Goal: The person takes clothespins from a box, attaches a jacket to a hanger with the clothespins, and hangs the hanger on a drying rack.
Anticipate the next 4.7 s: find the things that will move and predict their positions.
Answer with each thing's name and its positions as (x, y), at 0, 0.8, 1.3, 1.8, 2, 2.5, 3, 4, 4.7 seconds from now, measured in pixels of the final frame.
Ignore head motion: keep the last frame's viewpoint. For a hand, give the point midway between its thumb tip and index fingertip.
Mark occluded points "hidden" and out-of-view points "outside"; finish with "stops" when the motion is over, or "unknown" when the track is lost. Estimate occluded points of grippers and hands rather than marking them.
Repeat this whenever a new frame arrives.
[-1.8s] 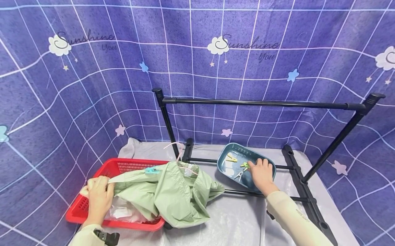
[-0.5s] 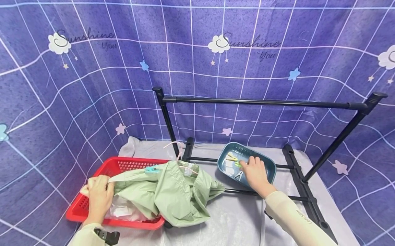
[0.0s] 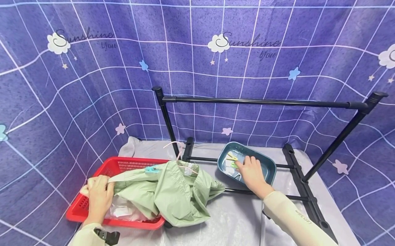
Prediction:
green clothespin: (235, 165) (229, 168) (226, 169) (224, 171) (222, 172) (218, 175) (215, 177) (210, 178) (207, 179)
right hand: (233, 168) (229, 171) (227, 171) (223, 173) (222, 174) (217, 177) (214, 179) (208, 180) (207, 181)

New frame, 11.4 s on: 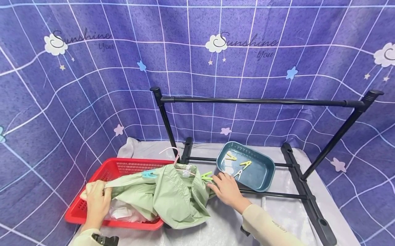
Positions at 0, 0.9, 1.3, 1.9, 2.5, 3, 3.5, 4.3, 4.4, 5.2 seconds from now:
turquoise clothespin: (149, 174) (148, 175) (148, 174) (148, 173) (148, 172) (147, 171) (147, 169) (148, 166) stops
left hand: (104, 187) (104, 188) (105, 187) (105, 188) (105, 187) (106, 187) (106, 186) (109, 183) (110, 183) (112, 182)

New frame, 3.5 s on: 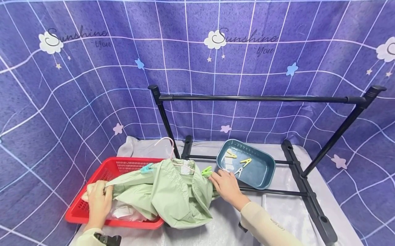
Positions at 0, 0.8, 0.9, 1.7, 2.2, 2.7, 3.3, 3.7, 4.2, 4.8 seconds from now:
green clothespin: (206, 172) (206, 171) (207, 171) (207, 173) (207, 173) (208, 175) (210, 179) (211, 180) (211, 181) (212, 184)
pink hanger: (171, 157) (171, 156) (171, 156) (173, 157) (173, 157) (174, 158) (177, 160) (179, 160) stops
turquoise clothespin: (146, 168) (148, 165) (148, 165) (150, 165) (150, 165) (152, 166) (154, 166) (156, 165) stops
left hand: (106, 186) (108, 183) (109, 183) (112, 182) (113, 182) (114, 180) (117, 177) (119, 175) (120, 174) (118, 170)
right hand: (206, 179) (208, 180) (208, 181) (208, 183) (208, 184) (209, 187) (210, 191) (211, 192) (210, 192) (210, 195)

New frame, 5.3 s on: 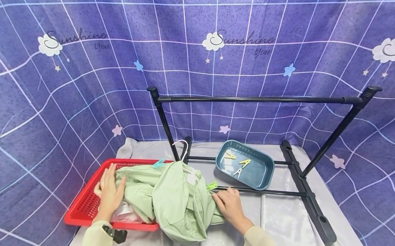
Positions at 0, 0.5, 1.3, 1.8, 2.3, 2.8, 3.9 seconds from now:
green clothespin: (212, 186) (214, 186) (218, 185) (222, 184) (226, 185) (229, 185) (230, 184)
light green jacket: (172, 197) (172, 196) (174, 192) (176, 190) (179, 187) stops
pink hanger: (182, 161) (184, 160) (191, 157) (195, 155) (202, 153) (205, 153) (206, 152)
turquoise clothespin: (159, 164) (160, 162) (168, 156) (173, 153) (182, 149) (185, 148) (186, 147)
left hand: (116, 172) (117, 179) (121, 183) (125, 188) (129, 191) (133, 191) (136, 203)
right hand: (210, 197) (212, 197) (215, 196) (218, 197) (222, 197) (224, 197) (225, 196)

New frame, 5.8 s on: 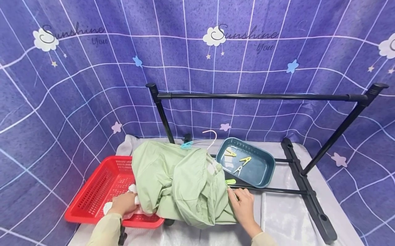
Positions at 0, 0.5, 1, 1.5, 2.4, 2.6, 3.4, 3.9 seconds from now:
green clothespin: (230, 182) (230, 182) (231, 182) (232, 182) (236, 181) (237, 181) (244, 181) (249, 180)
light green jacket: (182, 184) (182, 184) (183, 184) (185, 184) (188, 184) (189, 184) (195, 185) (199, 184)
pink hanger: (207, 150) (207, 150) (207, 150) (208, 151) (210, 150) (211, 150) (218, 150) (222, 148)
turquoise clothespin: (186, 146) (186, 146) (187, 146) (188, 146) (189, 146) (190, 146) (195, 146) (199, 145)
white cloth: (123, 203) (122, 201) (122, 199) (121, 197) (124, 194) (125, 194) (130, 193) (135, 191)
left hand: (134, 201) (135, 197) (132, 194) (129, 192) (130, 189) (132, 188) (137, 187) (141, 186)
right hand: (226, 194) (226, 194) (227, 195) (228, 195) (232, 194) (233, 194) (240, 194) (246, 194)

